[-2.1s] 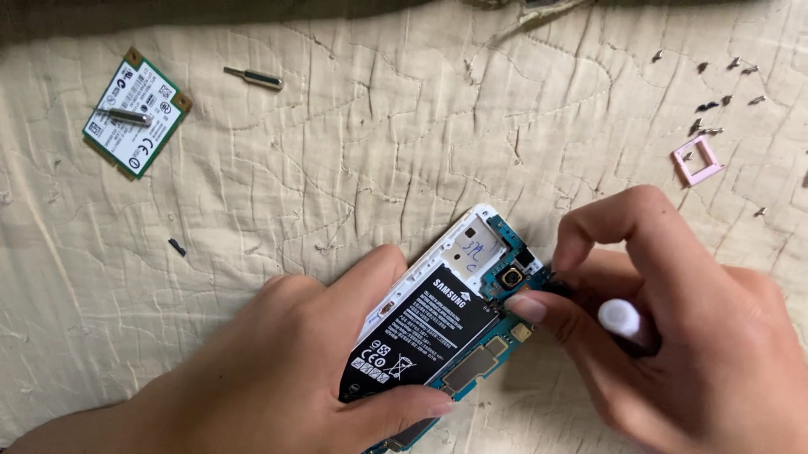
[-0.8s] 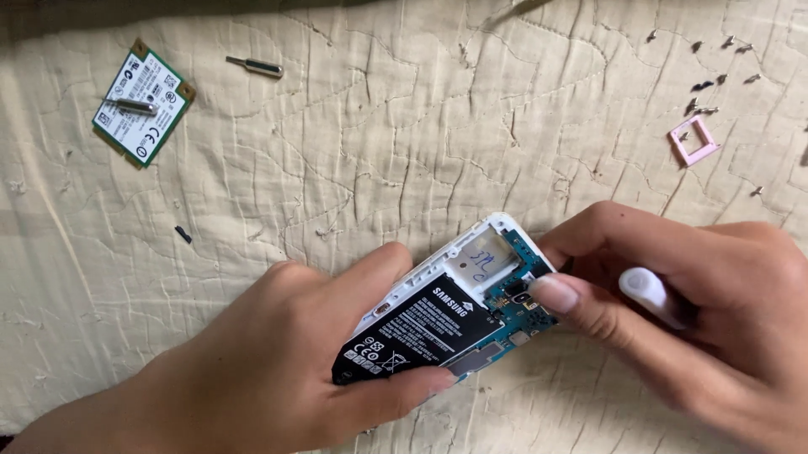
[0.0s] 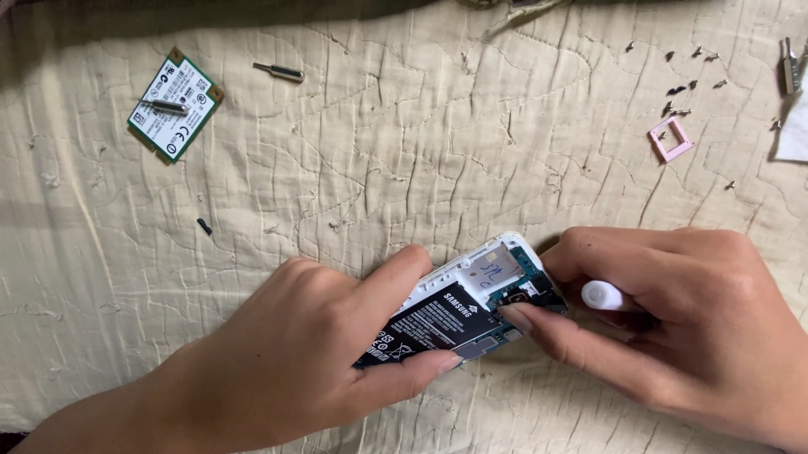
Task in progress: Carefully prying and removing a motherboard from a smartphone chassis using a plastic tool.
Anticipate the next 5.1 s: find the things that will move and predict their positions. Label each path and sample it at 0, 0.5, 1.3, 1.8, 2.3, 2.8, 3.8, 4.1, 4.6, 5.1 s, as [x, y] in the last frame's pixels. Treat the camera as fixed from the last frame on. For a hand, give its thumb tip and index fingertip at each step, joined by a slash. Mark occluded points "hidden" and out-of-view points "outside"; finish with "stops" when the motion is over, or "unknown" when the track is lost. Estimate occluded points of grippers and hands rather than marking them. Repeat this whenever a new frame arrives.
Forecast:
opened Samsung smartphone: [442, 318] [446, 239] [460, 162] [513, 276] [501, 264] [509, 239] [461, 244] [461, 244] [461, 244] [446, 248]
white precision screwdriver: [614, 299] [655, 266] [636, 316] outside outside [799, 244] [801, 228] [754, 221] [729, 345] [685, 319]
metal screwdriver bit: [167, 107] [167, 107] [167, 107] [167, 107] [167, 107] [167, 107] [131, 99] [136, 104] [147, 113] [160, 124]
left hand: [451, 363]/[429, 296] [384, 317]/[429, 243] [399, 348]/[404, 262] [310, 304]/[279, 321] [293, 262]/[313, 283] [322, 234]/[342, 136] [139, 117]/[77, 91] [176, 156]/[113, 147] [300, 210]/[276, 213] [439, 361]/[469, 300]
right hand: [516, 318]/[534, 308] [593, 276]/[553, 267] [575, 314]/[594, 331] [725, 268]/[707, 269] outside/[682, 245] [738, 247]/[691, 206] [697, 205]/[673, 180] [684, 206]/[650, 203] [691, 370]/[691, 281] [635, 316]/[673, 296]

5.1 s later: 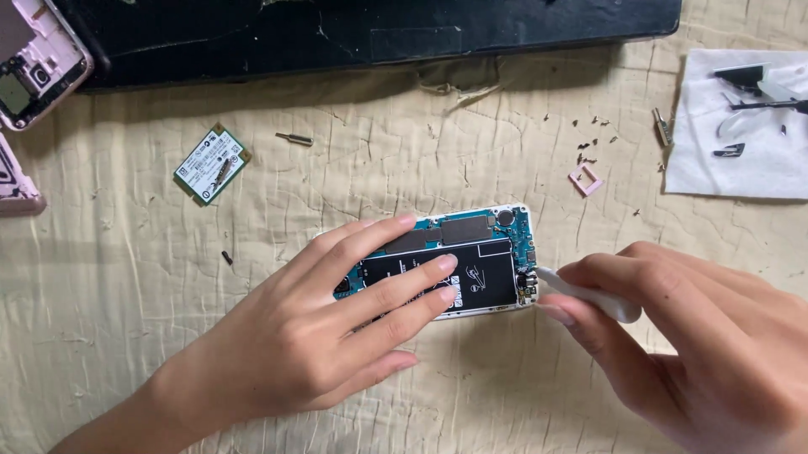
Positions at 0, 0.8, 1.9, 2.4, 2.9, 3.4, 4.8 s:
white precision screwdriver: [587, 294] [606, 301] hidden [594, 325] [585, 315] [577, 306] [590, 332]
left hand: [423, 352]/[441, 294] [393, 291]/[403, 284] [384, 290]/[396, 281] [380, 288]/[392, 281] [380, 289]/[392, 282] [380, 285]/[391, 280] [379, 294]/[393, 283]
right hand: [555, 295]/[580, 279] [557, 281]/[560, 256] [550, 279]/[541, 262] [551, 284]/[542, 265] [542, 285]/[533, 261] [542, 290]/[533, 238] [538, 308]/[537, 265]

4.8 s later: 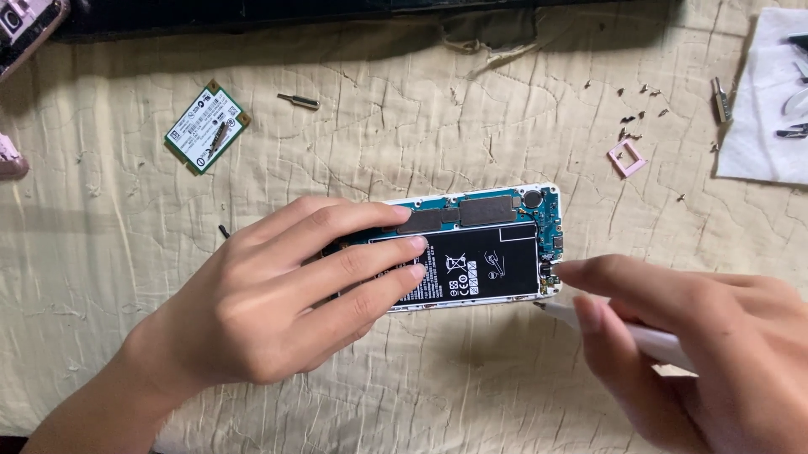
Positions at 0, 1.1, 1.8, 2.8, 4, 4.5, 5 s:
white precision screwdriver: [634, 337] hidden hidden hidden [630, 324] [640, 321] [643, 325]
left hand: [392, 284]/[408, 271] [393, 274]/[406, 265] [394, 275]/[407, 267] [395, 272]/[408, 266] stops
right hand: [571, 305]/[573, 256] [561, 311]/[539, 285] [528, 324]/[521, 280] [568, 321]/[531, 283] [610, 274]/[576, 252] [614, 266]/[576, 249] [614, 266]/[574, 252]

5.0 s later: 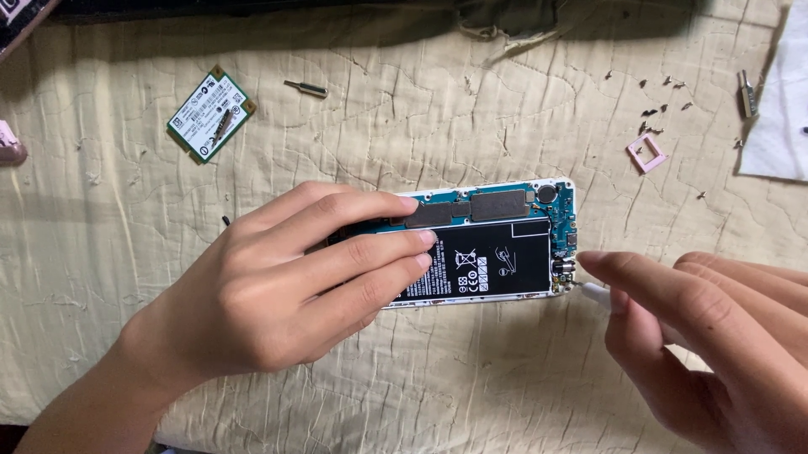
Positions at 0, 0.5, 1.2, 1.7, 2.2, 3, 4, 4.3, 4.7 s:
white precision screwdriver: [662, 328] [668, 324] [666, 304] [682, 302] [680, 301] [659, 281] [663, 258] [668, 261] [667, 252]
left hand: [400, 265]/[413, 263] [403, 265]/[412, 262] [399, 264]/[410, 262] [398, 265]/[410, 263] [407, 279]/[409, 269] [414, 293]/[409, 270] stops
right hand: [632, 266]/[590, 252] [631, 269]/[597, 249] [625, 263]/[602, 239] [610, 281]/[617, 235] [624, 269]/[615, 234] [623, 234]/[601, 229] [622, 258]/[627, 191] [631, 255]/[626, 202] [631, 259]/[633, 201]

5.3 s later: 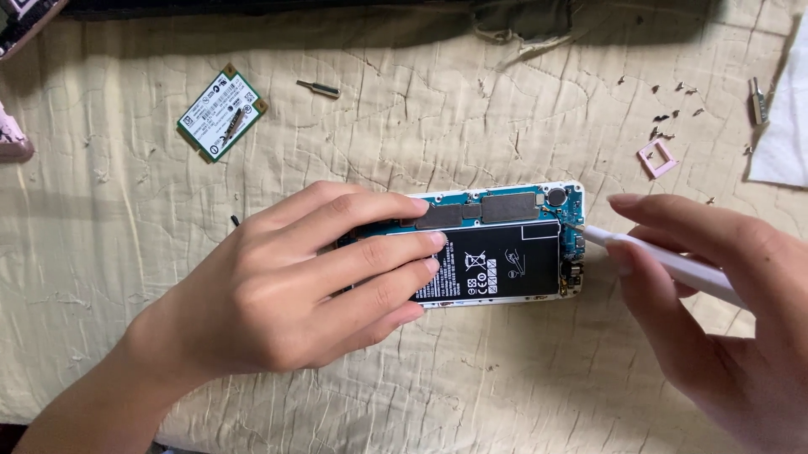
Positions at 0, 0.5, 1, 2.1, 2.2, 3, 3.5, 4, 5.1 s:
opened Samsung smartphone: [463, 248] [466, 244] [465, 249] [469, 265] [472, 263] [460, 271] [462, 264] [457, 266] [452, 269]
white precision screwdriver: [670, 264] [671, 262] [670, 255] [708, 239] [712, 241] [716, 225] [721, 233] [695, 257] [698, 274]
left hand: [423, 291]/[418, 271] [420, 290]/[416, 268] [423, 288]/[420, 269] [421, 285]/[420, 258] [419, 287]/[421, 257] [414, 292]/[415, 261] [414, 287]/[413, 258] [389, 279]/[410, 238] [360, 239]/[401, 216]
right hand: [622, 256]/[627, 199] [624, 257]/[627, 207] [624, 252]/[602, 216] [630, 259]/[630, 245] [631, 261]/[632, 247] [635, 243]/[638, 223] [637, 244]/[638, 229] [630, 266]/[627, 239] [624, 278]/[624, 265]

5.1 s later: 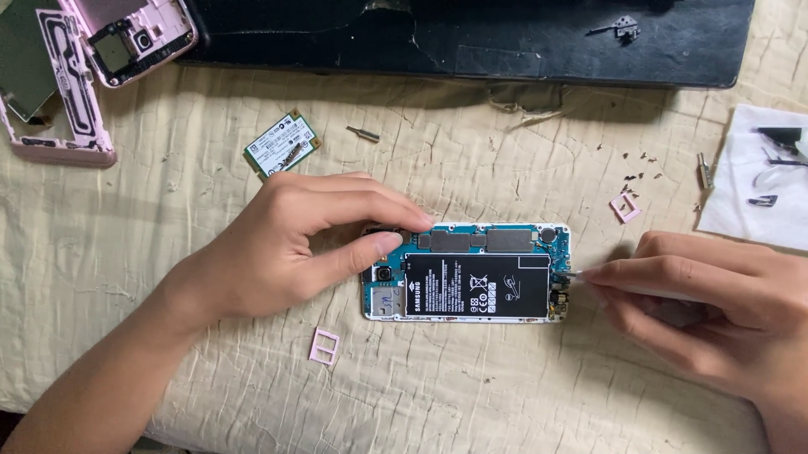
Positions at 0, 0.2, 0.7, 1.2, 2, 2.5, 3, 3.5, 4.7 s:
white precision screwdriver: [651, 293] [653, 301] [652, 322] [648, 323] [648, 321] [647, 324] [647, 315] [657, 306] [648, 311]
right hand: [596, 295]/[596, 285] [598, 303]/[591, 287] [593, 327]/[586, 312] [592, 326]/[585, 315] [593, 327]/[591, 315] [594, 330]/[593, 318] [597, 329]/[589, 317] [604, 314]/[608, 320] [600, 320]/[604, 315]

